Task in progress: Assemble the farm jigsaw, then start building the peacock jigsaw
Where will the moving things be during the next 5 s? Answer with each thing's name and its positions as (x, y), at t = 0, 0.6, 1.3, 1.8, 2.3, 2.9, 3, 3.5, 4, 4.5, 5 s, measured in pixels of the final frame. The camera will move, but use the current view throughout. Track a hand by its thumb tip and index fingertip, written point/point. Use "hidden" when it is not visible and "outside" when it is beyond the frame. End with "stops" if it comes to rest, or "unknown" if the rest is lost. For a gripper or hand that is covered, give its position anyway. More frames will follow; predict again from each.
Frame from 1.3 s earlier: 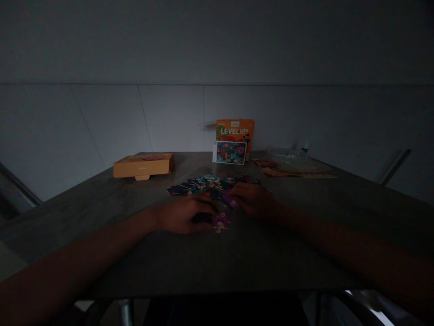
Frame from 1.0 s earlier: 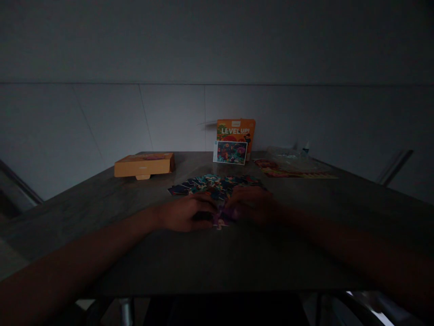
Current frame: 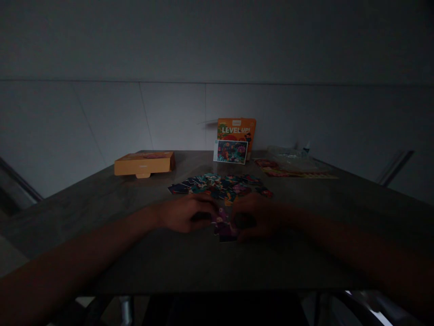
dark purple puzzle edge piece: (227, 232) (225, 232) (223, 233) (222, 233) (221, 233) (221, 233) (221, 233) (221, 233) (222, 233) (230, 227) (247, 183)
left hand: (210, 223)/(222, 224) (212, 223)/(224, 223) (212, 222)/(222, 225) (209, 225)/(221, 229) (208, 225)/(220, 230) (209, 225)/(217, 231) (210, 225)/(216, 232) (208, 225)/(218, 225) (207, 226)/(216, 232) (206, 227)/(217, 231) (207, 232)/(223, 234)
right hand: (238, 245)/(235, 226) (236, 242)/(232, 225) (234, 243)/(229, 226) (233, 245)/(228, 227) (232, 243)/(227, 227) (232, 243)/(228, 228) (232, 243)/(228, 228) (233, 243)/(227, 227) (232, 245)/(224, 223) (238, 234)/(233, 216) (242, 182)/(248, 181)

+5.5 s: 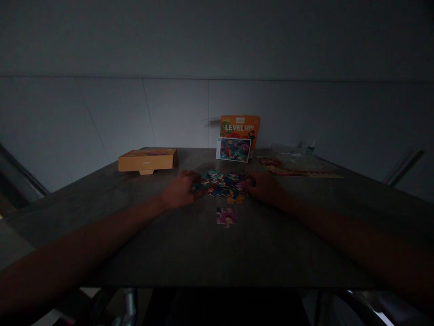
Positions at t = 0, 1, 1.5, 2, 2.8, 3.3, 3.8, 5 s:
light pink puzzle piece: hidden hidden hidden (236, 176) (227, 195) (226, 195) (211, 186) hidden
left hand: (205, 192)/(203, 186) (215, 200)/(219, 192) (212, 189)/(212, 191) (203, 179)/(205, 180) (208, 202)/(225, 198) (201, 197)/(226, 198) (199, 188)/(207, 184) (211, 201)/(221, 200)
right hand: (242, 184)/(244, 181) (239, 193)/(235, 185) (243, 180)/(241, 182) (241, 182)/(235, 179) (238, 192)/(230, 192) (236, 197)/(225, 191) (243, 190)/(241, 183) (240, 189)/(245, 188)

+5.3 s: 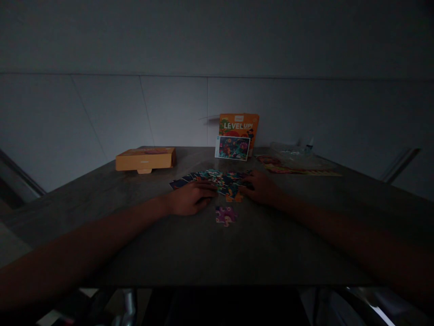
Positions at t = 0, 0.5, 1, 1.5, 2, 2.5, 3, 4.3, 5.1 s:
dark purple puzzle piece: hidden hidden hidden hidden hidden hidden hidden (259, 171) (247, 213)
left hand: (210, 200)/(220, 199) (209, 205)/(229, 192) (200, 189)/(205, 180) (206, 196)/(219, 185) (215, 211)/(227, 203) (216, 211)/(226, 203) (216, 211)/(226, 203) (216, 211)/(226, 203) (216, 217)/(229, 218)
right hand: (240, 187)/(242, 185) (237, 192)/(225, 186) (240, 194)/(241, 191) (247, 185)/(244, 182) (244, 186)/(237, 182) (255, 176)/(256, 174) (252, 180)/(250, 176) (263, 165)/(260, 165) (238, 202)/(234, 198)

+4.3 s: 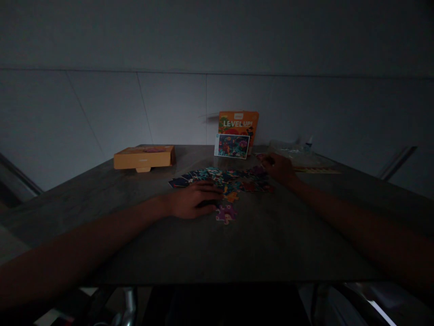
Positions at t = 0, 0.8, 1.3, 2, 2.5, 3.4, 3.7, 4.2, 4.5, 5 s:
dark purple puzzle piece: (258, 169) (246, 210) (242, 225) (248, 227) (243, 219) (242, 218) (241, 218) (240, 217) stops
left hand: (216, 209)/(226, 201) (216, 215)/(229, 216) (217, 218)/(227, 219) (219, 219)/(214, 222) (218, 221)/(224, 218) (217, 223)/(224, 222) (217, 222)/(225, 223) (216, 222)/(226, 222) (217, 221)/(230, 220) (216, 220)/(234, 221)
right hand: (263, 163)/(259, 163) (238, 200)/(234, 196) (239, 217)/(231, 211) (249, 232)/(237, 214) (246, 227)/(236, 215) (248, 216)/(238, 208) (248, 216)/(240, 208) (250, 215)/(240, 207) (246, 209)/(236, 208) (246, 208)/(236, 207)

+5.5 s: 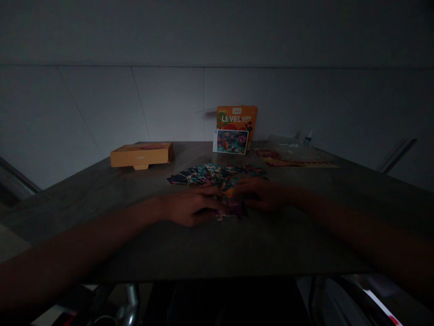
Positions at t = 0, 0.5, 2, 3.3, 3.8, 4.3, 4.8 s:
dark purple puzzle piece: (235, 208) (233, 207) (232, 207) (233, 206) (247, 191) (249, 174) hidden
left hand: (215, 215)/(231, 217) (216, 216)/(231, 218) (215, 216)/(223, 214) (214, 215)/(229, 213) (204, 183)/(205, 169) (203, 184)/(205, 179) (200, 170)/(203, 172)
right hand: (245, 204)/(233, 202) (239, 222)/(231, 201) (239, 223)/(227, 199) (240, 216)/(232, 200) (245, 192)/(243, 191) (247, 177)/(246, 169) (238, 183)/(229, 168)

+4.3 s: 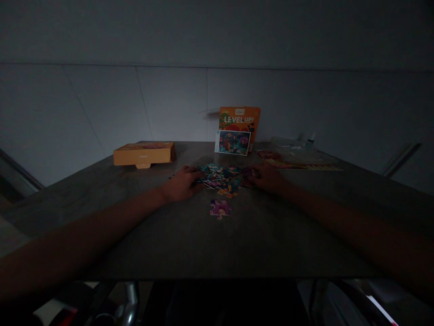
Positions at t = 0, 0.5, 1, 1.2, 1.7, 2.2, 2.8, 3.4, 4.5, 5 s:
left hand: (204, 184)/(207, 179) (203, 170)/(205, 172) (213, 195)/(222, 193) (214, 199)/(223, 194) (216, 206)/(225, 205) (217, 203)/(226, 192) (218, 202)/(224, 199) (217, 201)/(222, 199) (219, 199)/(217, 195) (216, 192)/(214, 193)
right hand: (248, 178)/(248, 170) (240, 184)/(231, 168) (235, 201)/(220, 180) (236, 195)/(223, 177) (234, 196)/(226, 168) (234, 199)/(222, 180) (236, 192)/(236, 191) (245, 183)/(247, 186) (233, 204)/(229, 203) (234, 199)/(230, 198)

